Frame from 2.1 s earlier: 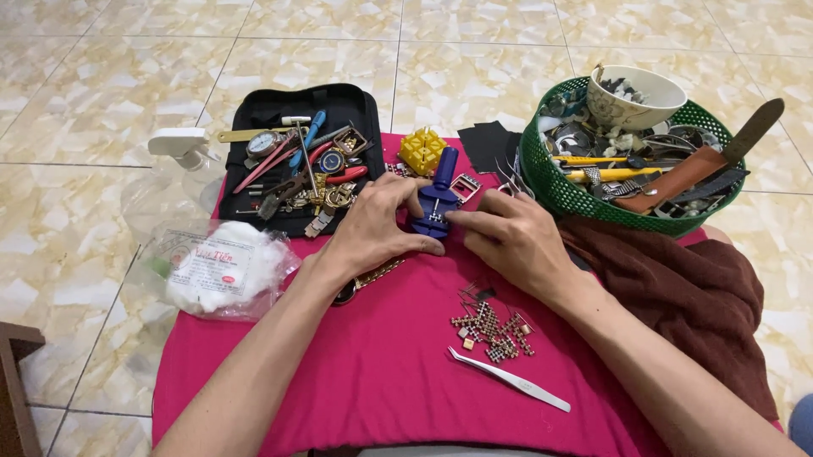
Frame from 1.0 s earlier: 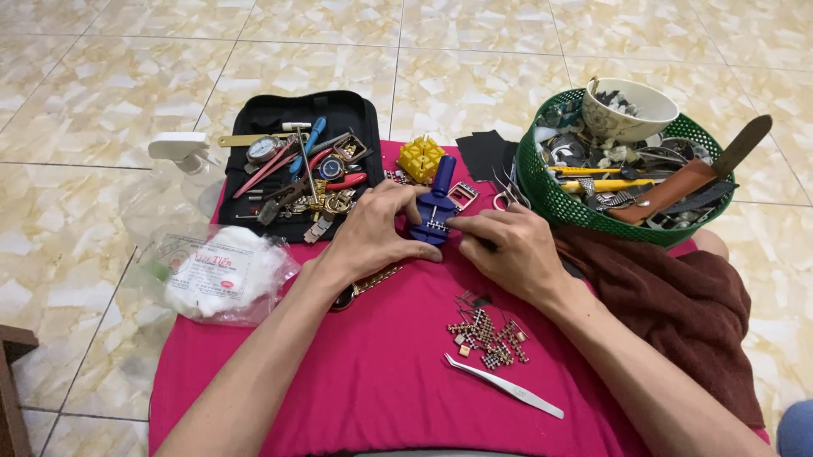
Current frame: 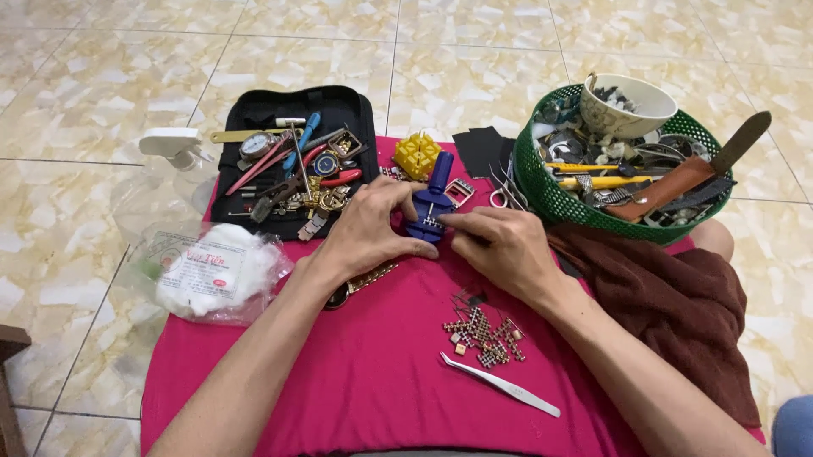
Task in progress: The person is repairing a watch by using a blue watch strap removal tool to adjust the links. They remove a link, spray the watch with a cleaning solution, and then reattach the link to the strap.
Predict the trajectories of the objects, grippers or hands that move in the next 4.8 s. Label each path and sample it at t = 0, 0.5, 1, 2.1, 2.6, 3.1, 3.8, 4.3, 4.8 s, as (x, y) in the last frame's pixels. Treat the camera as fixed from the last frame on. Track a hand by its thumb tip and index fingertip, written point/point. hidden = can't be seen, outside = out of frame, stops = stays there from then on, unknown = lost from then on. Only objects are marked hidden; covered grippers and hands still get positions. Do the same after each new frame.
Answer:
left hand: (435, 255)/(414, 222) (438, 253)/(414, 222) (436, 253)/(412, 222) (439, 257)/(414, 223) (437, 256)/(413, 222) (448, 248)/(421, 185) (447, 250)/(414, 188) (445, 255)/(398, 135) (438, 255)/(410, 151)
right hand: (457, 232)/(443, 223) (451, 232)/(438, 224) (457, 234)/(451, 225) (456, 231)/(447, 222) (453, 231)/(441, 223) (456, 227)/(441, 220) (438, 215)/(434, 203) (439, 210)/(437, 198) (437, 210)/(438, 195)

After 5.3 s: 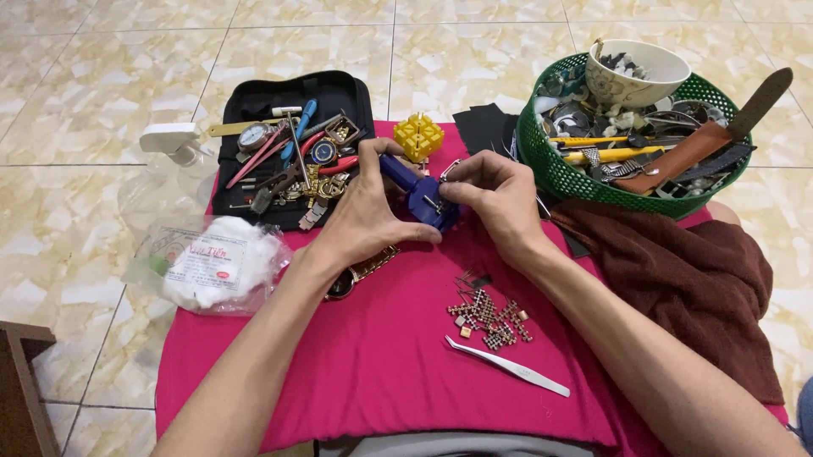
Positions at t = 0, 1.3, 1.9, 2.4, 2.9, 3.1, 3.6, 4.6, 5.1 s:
blue watch link removal tool: (423, 194) (426, 210) (425, 210) (425, 211) (427, 208) (423, 204) (425, 204) (421, 218) (418, 223)
straight metal tweezers: (528, 188) (528, 188) (528, 188) (528, 188) (528, 188) (528, 188) (528, 188) (498, 159) (440, 176)
left hand: (442, 242)/(397, 154) (448, 234)/(407, 203) (449, 235)/(409, 203) (449, 234)/(402, 206) (448, 237)/(406, 203) (443, 232)/(399, 202) (446, 231)/(425, 177) (441, 245)/(427, 205) (358, 168)/(362, 160)
right hand: (443, 190)/(446, 175) (438, 192)/(442, 179) (433, 195)/(439, 182) (436, 189)/(444, 178) (455, 186)/(460, 177) (468, 180)/(469, 172) (444, 225)/(443, 167) (504, 186)/(500, 181) (461, 198)/(432, 161)

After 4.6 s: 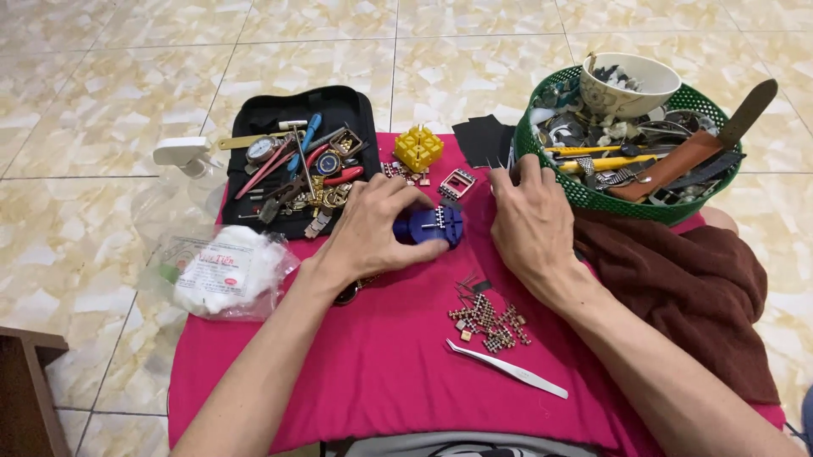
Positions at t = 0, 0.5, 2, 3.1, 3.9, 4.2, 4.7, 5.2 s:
straight metal tweezers: (498, 166) (442, 184) (308, 237) (351, 231) (387, 200) (400, 190) (412, 179) (420, 174)
small white cotton wad: hidden hidden (286, 251) (321, 242) (351, 201) (375, 187) (393, 178) (384, 173)
left hand: (444, 250)/(431, 211) (364, 177)/(367, 169) (249, 149)/(264, 149) (288, 164)/(296, 168) (297, 159)/(294, 161) (361, 172)/(361, 168) (399, 189)/(396, 167) (381, 173)/(390, 168)
right hand: (504, 192)/(501, 188) (463, 205)/(435, 170) (332, 244)/(322, 240) (366, 234)/(372, 237) (403, 202)/(399, 199) (414, 192)/(413, 193) (425, 186)/(420, 183) (432, 180)/(425, 173)

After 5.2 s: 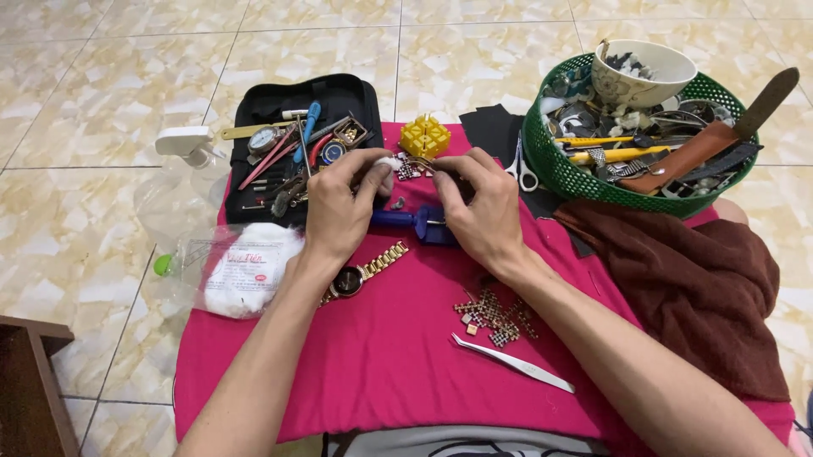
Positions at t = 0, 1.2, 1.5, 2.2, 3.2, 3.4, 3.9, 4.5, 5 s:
straight metal tweezers: (426, 165) (420, 166) (419, 166) (412, 180) (412, 182) (419, 173) stops
left hand: (385, 164)/(395, 159) (381, 170)/(386, 158) (384, 169)/(387, 158) (403, 182)/(387, 158) (399, 180)/(372, 152) (400, 185)/(389, 156) (403, 178)/(398, 149) (389, 162)/(394, 155) (398, 167)/(408, 160)
right hand: (437, 172)/(430, 164) (434, 174)/(426, 167) (433, 174)/(426, 165) (424, 183)/(415, 170) (423, 188)/(413, 179) (429, 180)/(421, 171) stops

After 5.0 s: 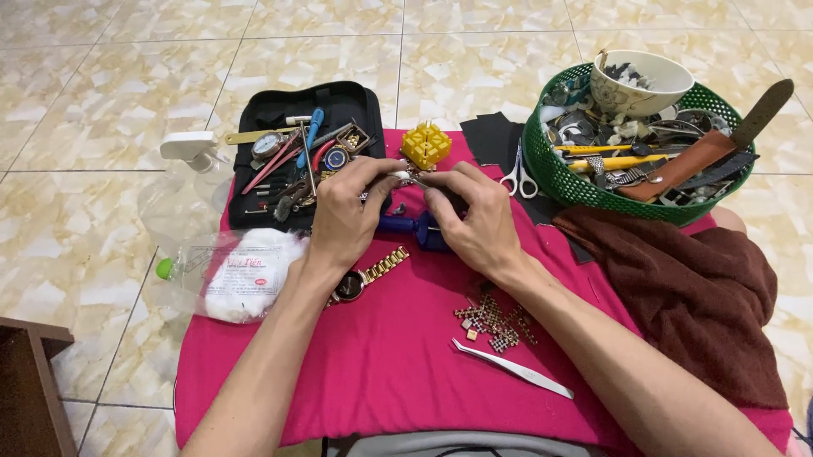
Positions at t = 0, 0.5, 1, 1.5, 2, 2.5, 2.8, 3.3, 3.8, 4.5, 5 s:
straight metal tweezers: (418, 182) (419, 180) (420, 181) (409, 182) (351, 181) (311, 187) (314, 191) (304, 187) (271, 183) (261, 184) (262, 184)
small white cotton wad: (400, 175) (400, 176) (404, 178) (389, 177) (327, 179) (284, 181) (289, 185) (278, 179) (244, 173) stops
clear spray bottle with white trigger: (187, 194) (187, 194) (187, 194) (187, 194) (187, 194) (178, 201) (183, 202) (171, 200) (162, 205) (167, 213) (168, 212)
left hand: (399, 174)/(409, 167) (399, 173)/(408, 164) (404, 180)/(413, 168) (374, 179)/(378, 152) (256, 154)/(247, 141) (232, 167)/(163, 131) (239, 163)/(169, 130) (211, 161)/(141, 129) (217, 172)/(141, 125) (234, 182)/(166, 135) (231, 182)/(173, 136)
right hand: (427, 187)/(418, 177) (429, 186)/(420, 176) (429, 186)/(420, 178) (418, 187)/(410, 180) (368, 191)/(352, 182) (320, 197)/(313, 187) (328, 200)/(319, 189) (312, 196)/(307, 185) (281, 192)/(275, 183) (269, 195)/(266, 184) (270, 194)/(265, 185)

